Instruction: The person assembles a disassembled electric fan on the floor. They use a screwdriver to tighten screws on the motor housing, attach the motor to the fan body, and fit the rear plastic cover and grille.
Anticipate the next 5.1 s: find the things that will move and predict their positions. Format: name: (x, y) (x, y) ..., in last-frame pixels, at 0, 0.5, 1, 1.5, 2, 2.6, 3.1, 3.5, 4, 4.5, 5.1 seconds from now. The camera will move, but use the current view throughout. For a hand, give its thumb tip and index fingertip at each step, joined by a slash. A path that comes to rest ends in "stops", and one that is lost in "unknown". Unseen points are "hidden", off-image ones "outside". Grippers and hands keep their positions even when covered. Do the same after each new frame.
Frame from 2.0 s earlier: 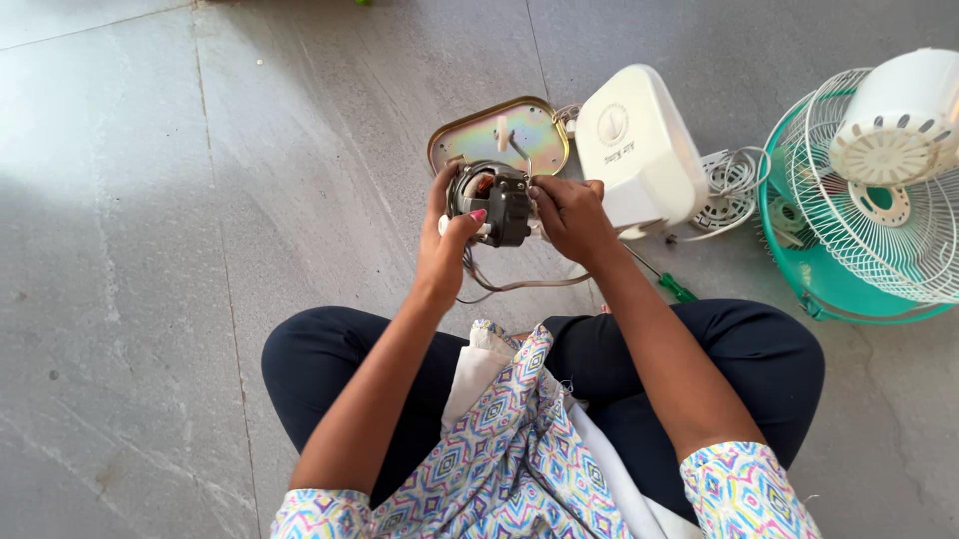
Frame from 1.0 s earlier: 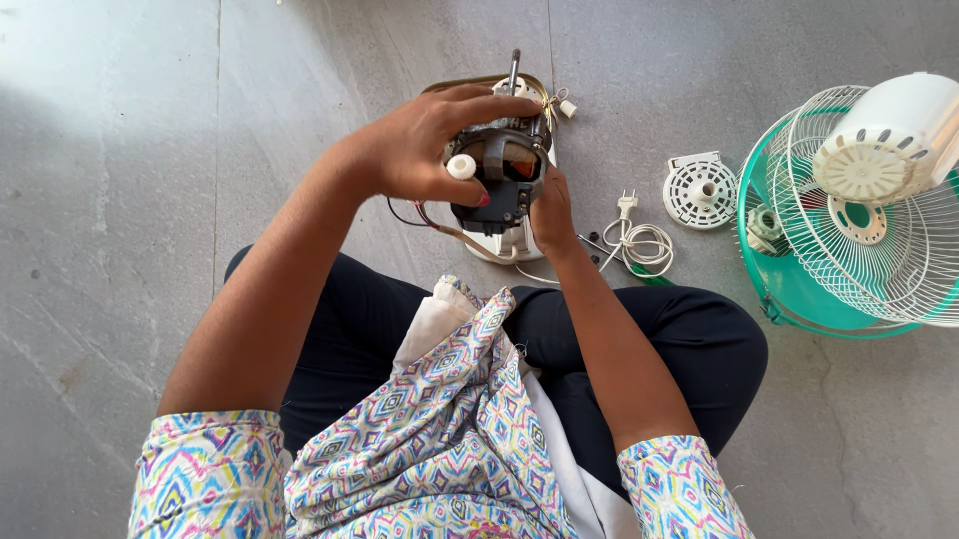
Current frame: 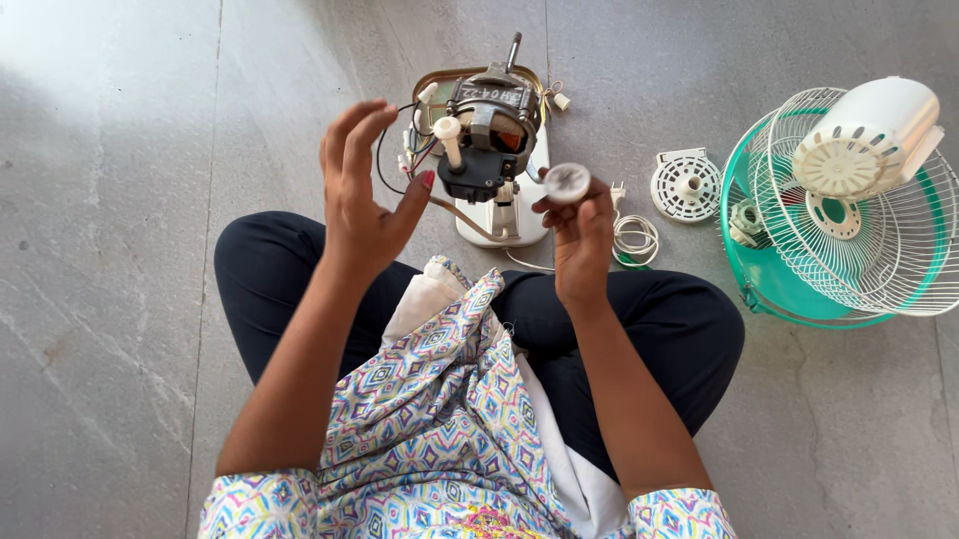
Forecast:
white plastic gear with metal link: (566, 183) (474, 228) (481, 218) (481, 216) (475, 211) (477, 210) (490, 204) (494, 204) (497, 203) (501, 207) (497, 216)
left hand: (425, 174)/(390, 112) (433, 251)/(413, 223) (441, 262)/(420, 232) (453, 242)/(417, 206) (445, 239)/(412, 177) (470, 209)/(411, 146) (483, 192)/(444, 152) (488, 193)/(450, 155) (482, 197)/(453, 154) (438, 221)/(424, 170) (430, 248)/(419, 197)
right hand: (593, 204)/(573, 178) (465, 252)/(489, 209) (471, 240)/(494, 201) (473, 237)/(494, 197) (466, 229)/(492, 197) (477, 228)/(496, 199) (489, 221)/(504, 194) (487, 221)/(505, 194) (490, 219)/(507, 189) (483, 223)/(515, 186) (482, 236)/(518, 215)

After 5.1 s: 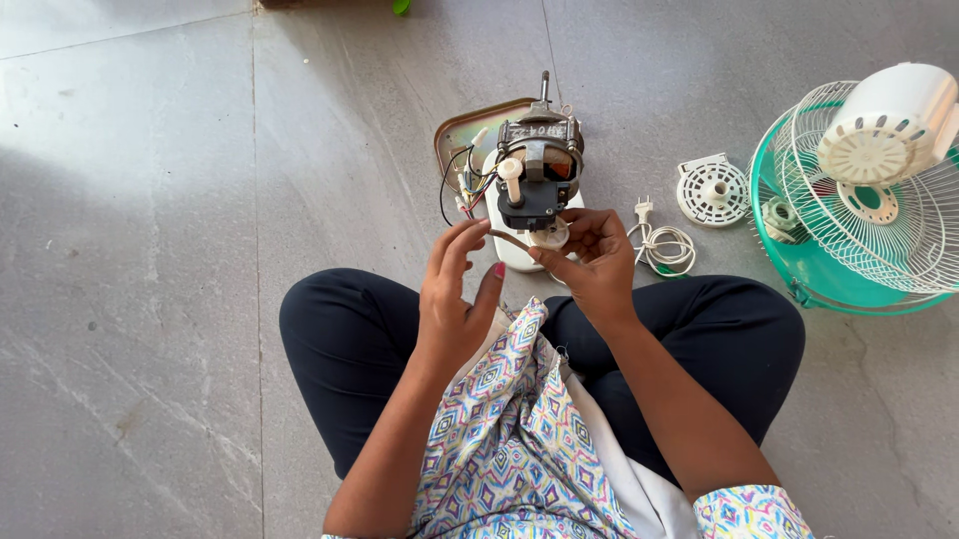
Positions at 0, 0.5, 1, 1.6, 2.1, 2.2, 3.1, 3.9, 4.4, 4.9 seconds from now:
metal fan motor with black gearbox: (536, 166) (537, 170) (533, 170) (538, 167) (545, 151) (548, 151) (555, 152) (550, 155) stops
white plastic gear with metal link: (550, 232) (540, 240) (541, 240) (543, 238) (568, 224) stops
left hand: (498, 269)/(485, 224) (522, 276)/(495, 212) (530, 266)/(487, 209) (539, 260)/(496, 207) (563, 242)/(519, 199) (568, 242)/(517, 195) (566, 249)/(554, 193) (564, 243)/(546, 197) (558, 241)/(548, 198) (553, 240)/(547, 196)
right hand: (539, 253)/(569, 228) (530, 260)/(559, 224) (536, 254)/(563, 217) (547, 240)/(571, 215) (571, 226)/(592, 203) (576, 226)/(595, 202) (578, 241)/(585, 206) stops

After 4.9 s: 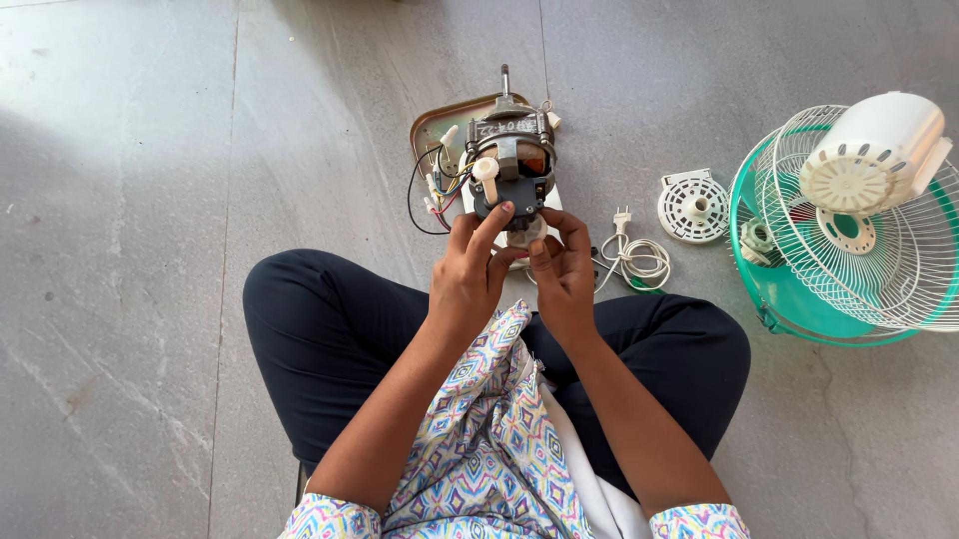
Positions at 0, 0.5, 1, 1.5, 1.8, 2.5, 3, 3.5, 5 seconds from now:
metal fan motor with black gearbox: (508, 162) (511, 165) (511, 163) (511, 160) (514, 157) (515, 161) (528, 166) (517, 166) (457, 196)
white plastic fan base: hidden hidden hidden hidden hidden (497, 228) (488, 214) (489, 198) (507, 180)
white plastic gear with metal link: (527, 234) (525, 236) (518, 232) (520, 229) (532, 225) (524, 227) (521, 223) (564, 204) (572, 70)
left hand: (510, 248)/(503, 204) (521, 262)/(496, 204) (521, 261)/(471, 204) (521, 260)/(495, 207) (519, 255)/(492, 206) (512, 284)/(467, 240) (468, 245)/(460, 199) (491, 222)/(498, 161) (434, 198)/(431, 185)
right hand: (536, 245)/(543, 214) (526, 266)/(551, 224) (536, 253)/(549, 223) (538, 246)/(543, 217) (553, 240)/(551, 212) (521, 264)/(549, 224) (523, 251)/(551, 218) (549, 230)/(580, 203) (515, 210)/(511, 170)

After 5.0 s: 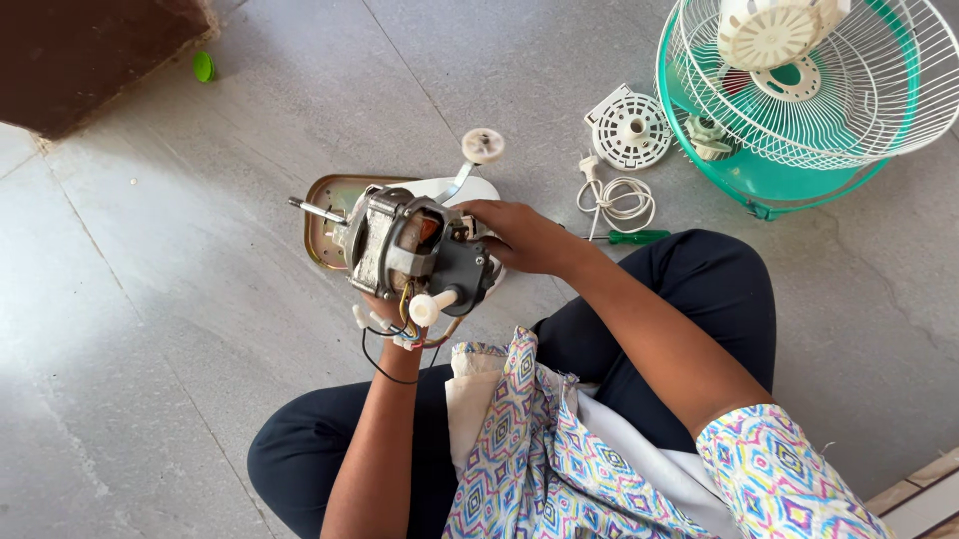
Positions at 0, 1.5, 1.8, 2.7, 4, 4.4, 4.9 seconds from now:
white plastic gear with metal link: (482, 145) (482, 145) (482, 145) (434, 143) (500, 268) (506, 279) (509, 262)
white plastic motor cover: (779, 21) outside outside outside outside outside outside
left hand: (392, 264)/(379, 252) (411, 275)/(339, 232) (368, 255)/(357, 229) (453, 99)/(415, 115) (531, 327)/(525, 278) (497, 336)/(505, 282) (508, 326)/(513, 273)
right hand: (484, 246)/(455, 212) outside outside outside (755, 11)/outside outside outside

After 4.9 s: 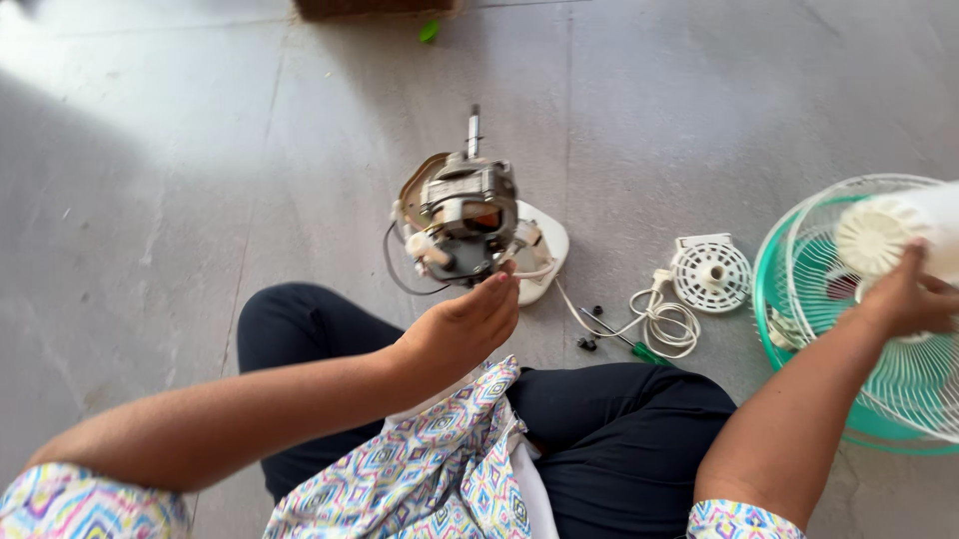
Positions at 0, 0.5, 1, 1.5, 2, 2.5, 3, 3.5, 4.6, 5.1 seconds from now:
white plastic motor cover: (902, 232) (935, 228) (911, 221) (939, 200) (821, 184) (593, 401) (501, 406) (506, 409) (633, 383) (625, 370)
left hand: (475, 328)/(508, 290) (512, 343)/(537, 293) (623, 363)/(648, 314) (679, 348)/(714, 291) (664, 375)/(685, 282) (541, 517)/(507, 410) (473, 467)/(440, 351) (474, 432)/(456, 349) (428, 366)/(416, 312) (439, 343)/(436, 313)
right hand: (925, 242)/(945, 277) (940, 273)/(915, 272) (881, 250)/(865, 268) (901, 241)/(927, 264) (875, 282)/(864, 240) (667, 402)/(631, 365) (572, 445)/(566, 378) (505, 480)/(565, 409) (686, 483)/(675, 404) (676, 454)/(663, 381)

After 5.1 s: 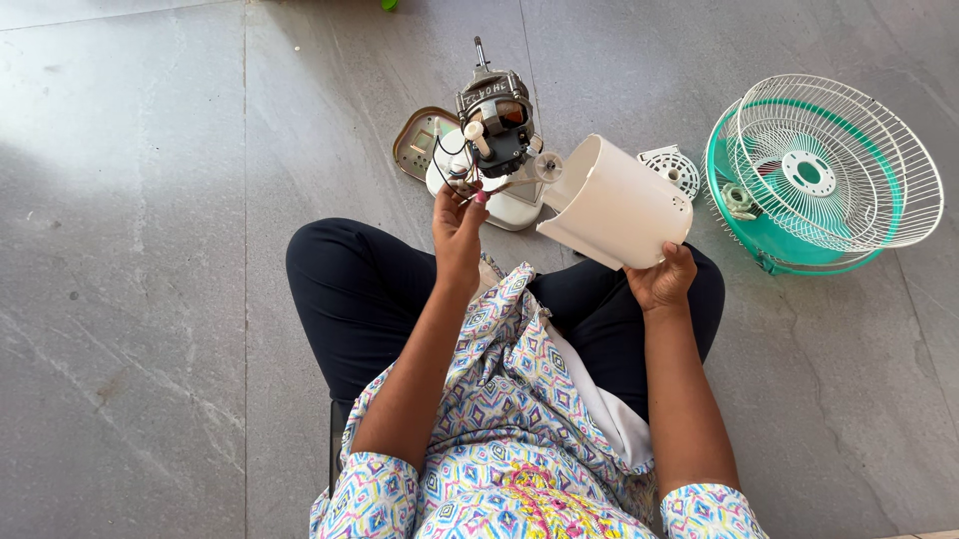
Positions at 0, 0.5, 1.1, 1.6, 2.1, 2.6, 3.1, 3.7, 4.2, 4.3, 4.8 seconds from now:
metal fan motor with black gearbox: (496, 121) (499, 116) (500, 99) (499, 108) (509, 107) (505, 100) (521, 86) (521, 88) (524, 75) stops
white plastic motor cover: (619, 204) (619, 203) (599, 187) (661, 178) (695, 166) (693, 164) (650, 178) (649, 181) (652, 183) (655, 179) (657, 176)
left hand: (480, 195)/(471, 179) (472, 156)/(461, 130) (473, 160)/(454, 109) (472, 143)/(455, 72) (478, 132)/(488, 48) (477, 135)/(478, 56) (501, 131)/(473, 58) (501, 122)/(467, 67) (516, 163)/(470, 89) (520, 165)/(473, 97) (526, 164)/(498, 117)
right hand: (668, 243)/(645, 211) (650, 253)/(646, 214) (594, 250)/(647, 187) (682, 239)/(680, 205) (728, 229)/(710, 180) (725, 227)/(701, 184) (688, 235)/(676, 198) (682, 241)/(673, 204) (687, 240)/(678, 200) (688, 240)/(679, 197) (693, 235)/(682, 189)

